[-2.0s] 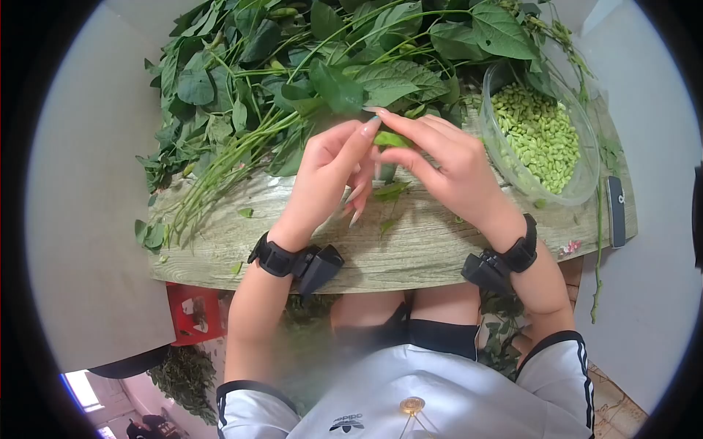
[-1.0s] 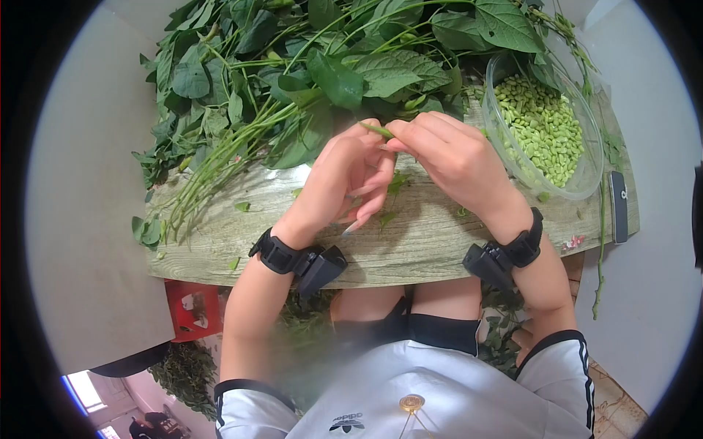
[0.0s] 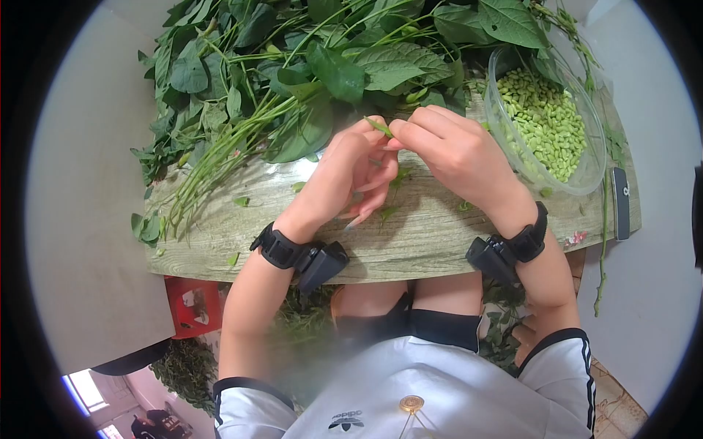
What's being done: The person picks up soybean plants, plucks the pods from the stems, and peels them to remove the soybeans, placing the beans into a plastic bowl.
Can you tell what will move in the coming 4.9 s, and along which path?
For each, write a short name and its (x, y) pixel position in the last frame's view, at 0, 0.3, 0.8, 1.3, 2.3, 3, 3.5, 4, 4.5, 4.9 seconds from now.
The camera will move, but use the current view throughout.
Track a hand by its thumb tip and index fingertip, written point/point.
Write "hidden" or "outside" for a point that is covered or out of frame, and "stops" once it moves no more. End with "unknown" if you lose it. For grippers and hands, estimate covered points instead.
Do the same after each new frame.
leafy soybean plant: (311, 86) (311, 86) (311, 86) (311, 86) (311, 86) (311, 86) (311, 86) (303, 100) (280, 117) (286, 116)
left hand: (376, 127)/(390, 147) (375, 129)/(391, 149) (373, 126)/(385, 144) (373, 126)/(381, 147) (382, 136)/(383, 149) (406, 78)/(406, 104) (468, 161)/(489, 122) (190, 179)/(182, 165) (217, 201)/(199, 173) (201, 202)/(196, 193)
right hand: (408, 148)/(404, 134) (408, 150)/(404, 135) (397, 132)/(394, 125) (401, 137)/(396, 126) (400, 131)/(396, 120) (407, 130)/(404, 126) (395, 143)/(378, 123) (300, 270)/(268, 251) (312, 179)/(306, 180) (326, 187)/(317, 193)

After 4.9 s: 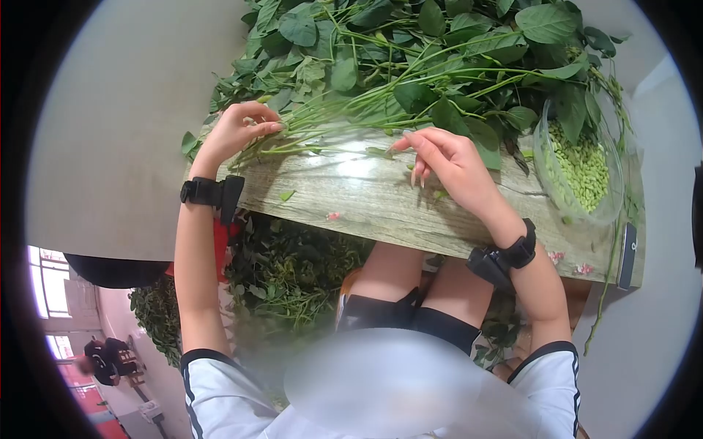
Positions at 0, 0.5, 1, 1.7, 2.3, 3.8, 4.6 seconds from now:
leafy soybean plant: (393, 83) (395, 77) (368, 78) (437, 59) stops
green soybean pod: hidden hidden hidden (482, 101) (464, 116) (456, 117) (456, 119)
left hand: (280, 129)/(275, 122) (271, 107)/(262, 106) (232, 94)/(234, 113) (471, 79)/(470, 120) (458, 105)/(470, 132) (452, 122)/(459, 137) (452, 119)/(449, 135)
right hand: (413, 141)/(399, 148) (299, 123)/(298, 99) (303, 115)/(299, 115) (481, 112)/(485, 110) (473, 128)/(477, 120) (468, 123)/(465, 124) (469, 129)/(476, 128)

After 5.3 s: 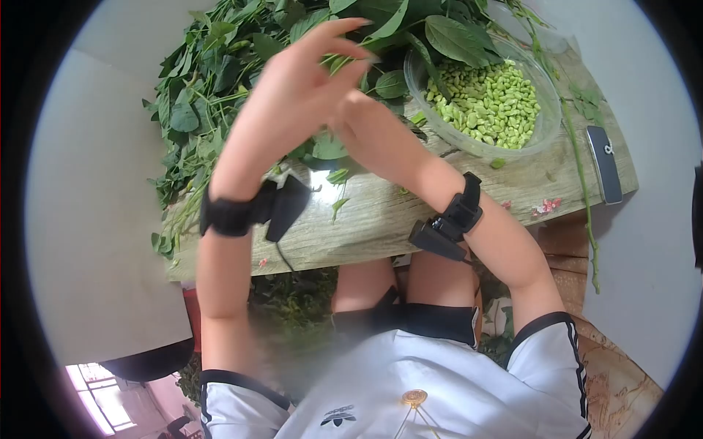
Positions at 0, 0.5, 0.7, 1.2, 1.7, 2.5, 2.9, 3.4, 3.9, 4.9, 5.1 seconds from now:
leafy soybean plant: (264, 83) (264, 83) (248, 131) (239, 119) (233, 144) (237, 153) (233, 150) (262, 95) (246, 131) stops
green soybean pod: hidden hidden hidden hidden hidden hidden hidden (335, 130) (322, 115) (309, 115) (310, 114)
left hand: (361, 64)/(363, 24) (199, 193)/(199, 166) (226, 186)/(217, 164) (194, 161)/(198, 167) (219, 181)/(203, 145) (264, 201)/(273, 191) (290, 171)/(294, 154) (309, 125)/(303, 118) (309, 111)/(317, 141) (306, 119)/(313, 135) (306, 122)/(315, 134)
right hand: (331, 122)/(335, 119) (261, 215)/(246, 186) (288, 162)/(281, 148) (337, 101)/(342, 94) (314, 140)/(337, 134) (347, 103)/(348, 95) (333, 123)/(362, 129) (345, 129)/(342, 117) (332, 116)/(332, 107) (332, 118)/(321, 113) (333, 118)/(322, 114)

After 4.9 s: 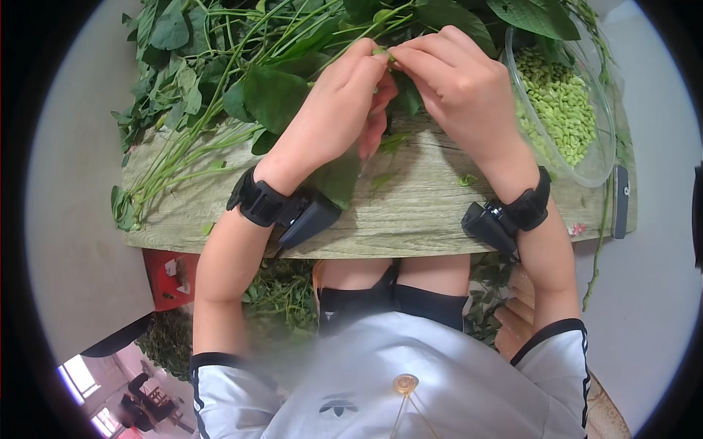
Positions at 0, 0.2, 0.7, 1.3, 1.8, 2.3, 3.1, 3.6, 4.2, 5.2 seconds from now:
green soybean pod: (383, 54) (386, 52) (386, 53) (387, 60) (391, 58) (399, 48) (390, 51) hidden hidden hidden
left hand: (381, 57)/(379, 83) (380, 61)/(382, 82) (384, 63)/(384, 82) (375, 69)/(382, 87) (379, 68)/(382, 88) (390, 47)/(393, 74) (382, 43)/(393, 67) (390, 47)/(392, 66) (405, 65)/(405, 97) (351, 36)/(345, 16)
right hand: (414, 69)/(403, 57) (417, 69)/(405, 58) (412, 75)/(411, 69) (411, 73)/(405, 57) (419, 65)/(408, 59) (422, 53)/(421, 36) (398, 79)/(397, 49) (404, 60)/(390, 52) (449, 42)/(431, 35) (410, 18)/(408, 8)

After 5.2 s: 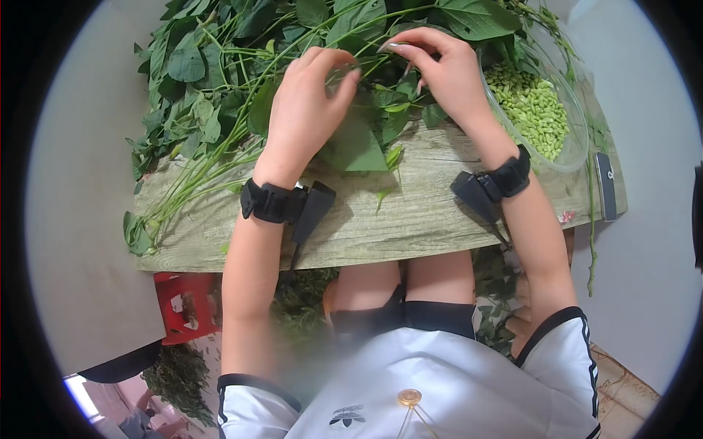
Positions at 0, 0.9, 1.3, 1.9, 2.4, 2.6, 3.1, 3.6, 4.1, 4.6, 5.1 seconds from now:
green soybean pod: hidden (382, 80) (382, 80) (382, 79) (375, 84) (375, 83) (375, 85) (373, 87) (367, 90) stops
left hand: (351, 71)/(345, 55) (368, 109)/(360, 86) (385, 90)/(371, 86) (368, 75)/(362, 100) (364, 81)/(360, 105) (365, 82)/(362, 105) (365, 82)/(366, 104) (367, 82)/(364, 103) (359, 83)/(370, 98) (356, 85)/(365, 97) (361, 93)/(365, 104)
right hand: (396, 53)/(394, 44) (400, 94)/(406, 88) (391, 95)/(386, 93) (398, 93)/(391, 76) (406, 95)/(389, 79) (406, 94)/(391, 80) (410, 96)/(392, 82) (408, 99)/(391, 84) (395, 105)/(391, 96) (398, 107)/(387, 94) (385, 102)/(375, 97)

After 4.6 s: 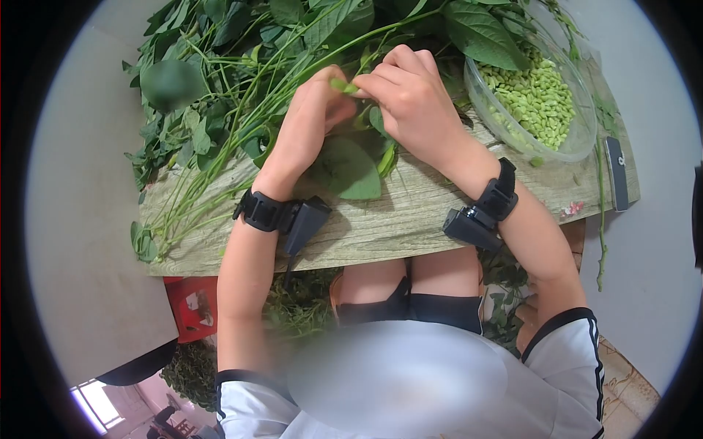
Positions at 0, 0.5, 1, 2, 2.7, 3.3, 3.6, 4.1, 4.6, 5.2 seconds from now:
leafy soybean plant: (275, 86) (275, 86) (275, 86) (290, 64) (311, 64) (293, 73) (296, 77) (292, 83) stops
green soybean pod: (344, 86) (343, 88) (355, 88) (365, 79) hidden hidden hidden hidden hidden hidden
left hand: (331, 83)/(343, 93) (335, 91)/(342, 101) (348, 88)/(356, 101) (324, 73)/(349, 65) (339, 65)/(354, 58) (289, 78)/(307, 57) (247, 99)/(257, 88) (255, 201)/(244, 185) (236, 174)/(225, 156) (356, 74)/(355, 106)
right hand: (378, 101)/(364, 88) (364, 97)/(354, 92) (372, 85)/(369, 89) (392, 80)/(382, 72) (392, 81)/(383, 80) (360, 62)/(377, 63) (377, 40)/(378, 47) (385, 102)/(397, 90) (373, 115)/(386, 104) (377, 94)/(379, 82)

